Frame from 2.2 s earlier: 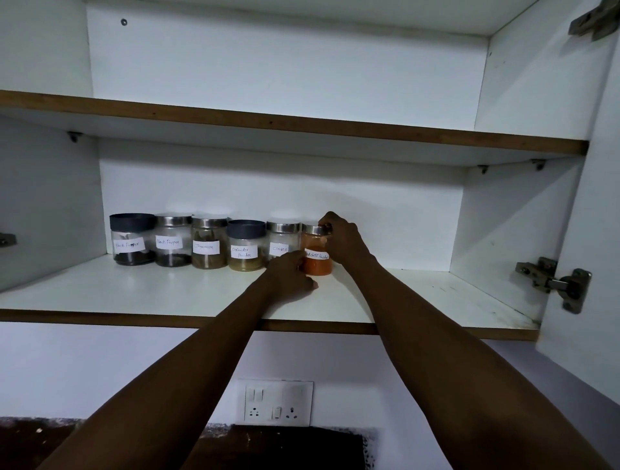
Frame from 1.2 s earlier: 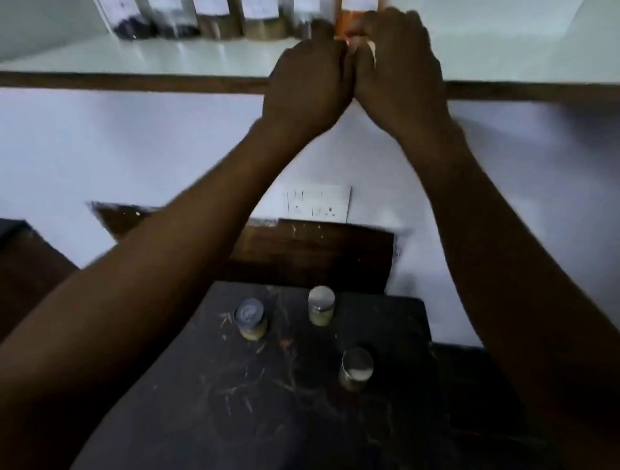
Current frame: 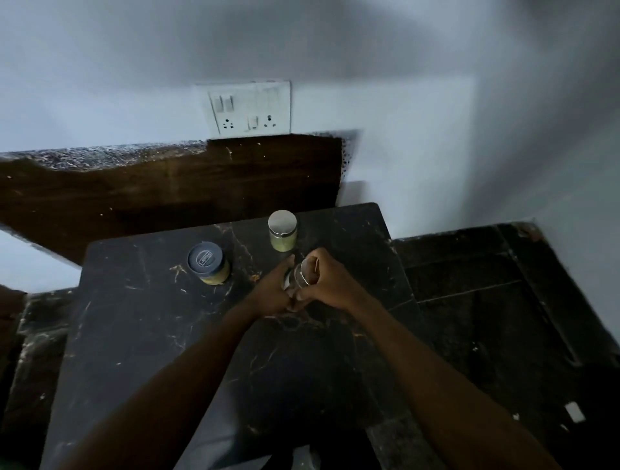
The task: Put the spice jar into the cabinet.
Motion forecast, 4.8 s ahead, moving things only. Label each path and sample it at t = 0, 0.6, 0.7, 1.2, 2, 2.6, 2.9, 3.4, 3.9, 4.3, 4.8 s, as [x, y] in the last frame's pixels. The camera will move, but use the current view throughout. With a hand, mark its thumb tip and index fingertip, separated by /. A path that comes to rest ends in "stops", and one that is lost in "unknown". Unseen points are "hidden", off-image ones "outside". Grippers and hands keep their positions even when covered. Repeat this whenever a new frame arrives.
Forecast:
steel-lidded jar of brown spice: [301, 276] [369, 108] [393, 74] hidden outside outside outside outside outside stops
left hand: [303, 298]/[292, 256] [378, 170]/[344, 93] [377, 151]/[355, 68] outside outside outside outside outside outside outside [208, 242]/[197, 207]
right hand: [297, 298]/[305, 264] [361, 134]/[411, 49] [392, 95]/[437, 13] unknown

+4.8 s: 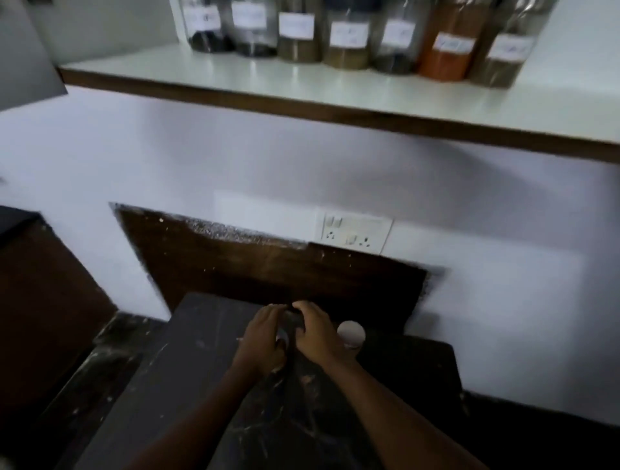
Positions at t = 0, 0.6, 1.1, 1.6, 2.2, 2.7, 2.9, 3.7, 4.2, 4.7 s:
dark-lidded jar of tan spice: [284, 336] [265, 352] [257, 342] [235, 304] [427, 107] [581, 60] [581, 60] [580, 49] [574, 49] [567, 50]
left hand: [285, 339]/[287, 305] [271, 367]/[262, 335] [272, 361]/[260, 325] [266, 315]/[237, 265] [469, 205]/[361, 93] [584, 114]/[564, 77] [585, 102]/[559, 77] [565, 71]/[535, 57] [551, 92]/[555, 72] [548, 115]/[543, 96]
right hand: [298, 325]/[296, 301] [266, 380]/[280, 336] [264, 349]/[275, 315] [226, 322]/[249, 266] [390, 126]/[411, 11] [553, 69]/[607, 16] [560, 72]/[595, 31] [567, 54]/[595, 23] [566, 56]/[619, 9] [552, 75]/[594, 47]

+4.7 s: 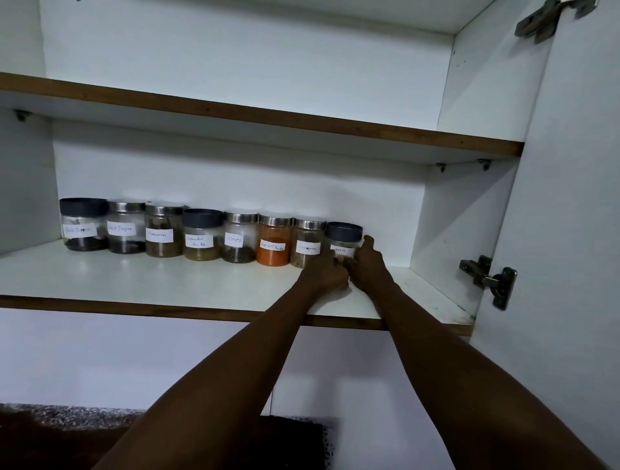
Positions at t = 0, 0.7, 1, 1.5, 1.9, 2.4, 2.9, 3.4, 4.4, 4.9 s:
steel-lidded jar of green spice: outside outside outside outside outside outside outside [256, 345] [359, 260] [383, 254]
left hand: [343, 284]/[340, 271] [341, 331]/[347, 313] [310, 402]/[311, 353] outside outside outside outside [263, 426]/[231, 344] [367, 285]/[340, 260] [374, 273]/[366, 268]
right hand: [338, 259]/[359, 242] [343, 303]/[337, 283] [318, 369]/[303, 348] outside outside outside outside [240, 369]/[235, 320] [361, 279]/[366, 268] [390, 269]/[394, 269]

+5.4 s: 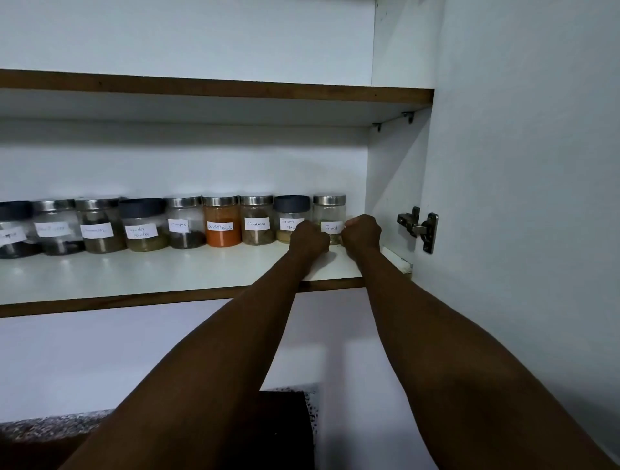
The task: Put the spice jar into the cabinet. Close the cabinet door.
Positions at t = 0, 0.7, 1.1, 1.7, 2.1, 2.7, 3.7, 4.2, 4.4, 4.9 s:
steel-lidded jar of green spice: [329, 219] [327, 218] [326, 218] [327, 215] [316, 222] stops
left hand: [323, 245]/[321, 242] [325, 239]/[322, 242] [331, 242]/[330, 247] [328, 246]/[327, 254] [299, 273]/[294, 245] unknown
right hand: [350, 233]/[348, 229] [346, 233]/[343, 227] [346, 237]/[341, 235] [339, 239]/[346, 236] [309, 258]/[308, 248] unknown

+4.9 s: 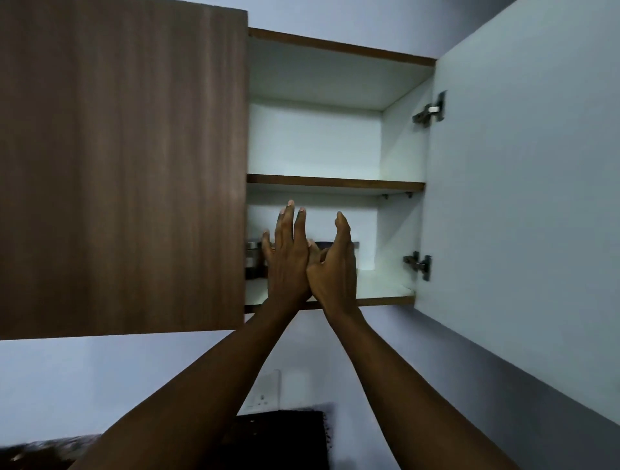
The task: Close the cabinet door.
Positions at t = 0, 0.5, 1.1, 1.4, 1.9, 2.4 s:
wood-grain cabinet door with white inner face: [523, 189] [523, 189] [504, 181] [385, 174] [361, 178] [363, 180]
left hand: [312, 242]/[302, 213] outside/[595, 184] [540, 175]/[497, 127] [298, 206]/[290, 177] [263, 233]/[247, 203] [248, 239]/[226, 204]
right hand: [312, 243]/[340, 214] outside [568, 181]/[520, 201] [321, 221]/[306, 222] [266, 233]/[267, 225] [254, 236]/[283, 205]

